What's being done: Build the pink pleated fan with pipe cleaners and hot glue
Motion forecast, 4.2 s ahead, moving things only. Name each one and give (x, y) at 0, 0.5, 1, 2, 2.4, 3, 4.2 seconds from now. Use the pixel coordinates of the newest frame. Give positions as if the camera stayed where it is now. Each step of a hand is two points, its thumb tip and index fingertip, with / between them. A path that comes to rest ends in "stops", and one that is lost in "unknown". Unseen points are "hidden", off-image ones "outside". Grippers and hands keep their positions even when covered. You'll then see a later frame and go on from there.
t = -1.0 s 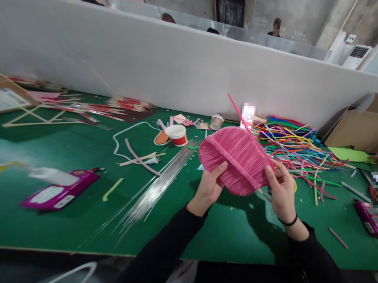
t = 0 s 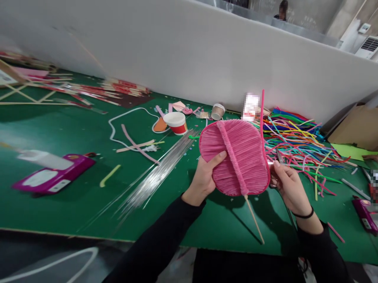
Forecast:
pink pleated fan: (234, 157) (233, 156) (235, 157) (228, 148) (220, 143) (223, 148) (241, 170)
pink hot glue gun: (268, 164) (268, 164) (268, 164) (269, 165) (296, 154) (298, 156) (287, 160)
left hand: (227, 151)/(222, 141) (227, 150)/(222, 142) (229, 152)/(224, 143) (228, 152)/(220, 142) (221, 148)/(212, 139) (213, 141)/(217, 142) (227, 145)/(244, 153)
right hand: (273, 163)/(266, 175) (267, 168)/(266, 171) (265, 167)/(265, 171) (262, 174)/(271, 171) (284, 163)/(298, 162) (291, 162)/(298, 161) (280, 168)/(287, 173)

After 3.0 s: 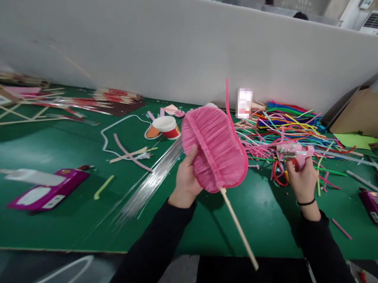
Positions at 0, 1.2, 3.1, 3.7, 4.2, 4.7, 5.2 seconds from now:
pink pleated fan: (214, 149) (234, 171) (220, 168) (220, 166) (221, 175) (222, 188) (223, 204)
pink hot glue gun: (296, 152) (282, 157) (275, 162) (283, 157) (276, 161) (282, 164) (282, 164)
left hand: (201, 143)/(207, 144) (217, 147)/(238, 153) (222, 155)/(233, 147) (213, 152)/(224, 152) unknown
right hand: (289, 158)/(297, 156) (277, 165)/(286, 170) (271, 169)/(276, 173) (276, 164)/(281, 167) (274, 162)/(278, 164) (254, 197)/(247, 192) (255, 200)/(255, 196)

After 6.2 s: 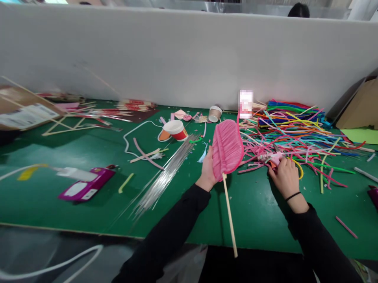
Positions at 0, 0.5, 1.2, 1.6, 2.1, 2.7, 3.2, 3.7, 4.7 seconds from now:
pink pleated fan: (227, 149) (229, 149) (232, 152) (239, 154) (230, 151) (228, 154) stops
pink hot glue gun: (274, 158) (273, 158) (273, 159) (275, 158) (290, 149) (289, 154) (287, 155) (284, 155) (283, 156)
left hand: (212, 144)/(228, 139) (213, 145)/(227, 142) (219, 153)/(231, 147) (223, 154)/(233, 148) (214, 149)/(225, 143) (202, 148)/(215, 140) (205, 147)/(216, 139) (206, 148)/(218, 140) (207, 146)/(221, 143)
right hand: (270, 166)/(278, 164) (272, 166)/(280, 161) (272, 167)/(278, 165) (274, 165)/(280, 165) (283, 155)/(293, 154) (286, 163)/(298, 165) (287, 163)/(297, 165) (285, 162)/(294, 166) (284, 161)/(293, 164)

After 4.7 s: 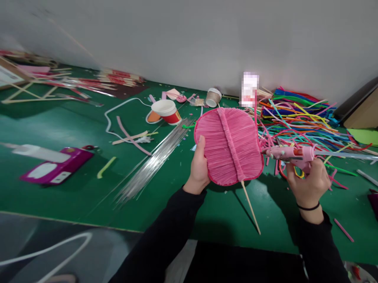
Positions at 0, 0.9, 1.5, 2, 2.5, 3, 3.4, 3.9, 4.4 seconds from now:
pink hot glue gun: (293, 154) (291, 153) (288, 154) (287, 156) (286, 158) stops

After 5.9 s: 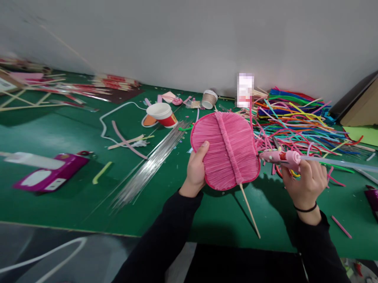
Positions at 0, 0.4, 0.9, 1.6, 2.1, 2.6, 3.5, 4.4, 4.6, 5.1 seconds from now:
pink hot glue gun: (283, 158) (281, 159) (281, 160) (283, 159) (283, 158) (284, 158) (284, 159) (290, 147) (279, 149) (264, 157)
left hand: (208, 139)/(215, 140) (204, 139)/(211, 138) (201, 138)/(210, 139) (201, 138)/(208, 137) (201, 139)/(208, 137) (202, 139)/(209, 137) (200, 138)/(208, 136) (193, 136)/(205, 133) (191, 136)/(207, 134) (189, 136)/(205, 134)
right hand: (284, 161)/(292, 167) (283, 162)/(290, 166) (283, 163)/(290, 168) (281, 164)/(291, 166) (284, 162)/(292, 167) (284, 162)/(292, 168) (286, 164)/(291, 168) (284, 151)/(292, 159) (274, 153)/(280, 160) (270, 160)/(268, 160)

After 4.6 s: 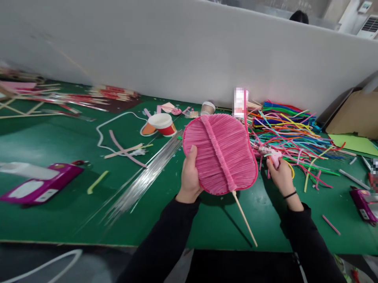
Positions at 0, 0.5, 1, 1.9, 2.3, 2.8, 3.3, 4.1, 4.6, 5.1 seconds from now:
pink pleated fan: (220, 154) (220, 155) (221, 156) (221, 157) (220, 156) (218, 155) (218, 154) (223, 156) (226, 154) (231, 152)
pink hot glue gun: (272, 155) (259, 163) (259, 163) (259, 163) (259, 163) (259, 163) (259, 163) (259, 163) hidden hidden
left hand: (194, 144)/(207, 142) (192, 144)/(206, 143) (196, 145)/(208, 143) (196, 145)/(206, 144) (195, 144)/(205, 143) (193, 144)/(203, 142) (193, 144)/(203, 141) (195, 150)/(208, 144) (203, 131)/(196, 119) (227, 122)/(217, 129)
right hand: (268, 159)/(274, 165) (265, 165)/(263, 165) (259, 174)/(256, 169) (257, 175)/(254, 170) (257, 176)/(252, 167) (252, 183)/(251, 164) (251, 183)/(251, 163) (234, 190)/(252, 163) (239, 188)/(257, 162) (241, 188)/(261, 163)

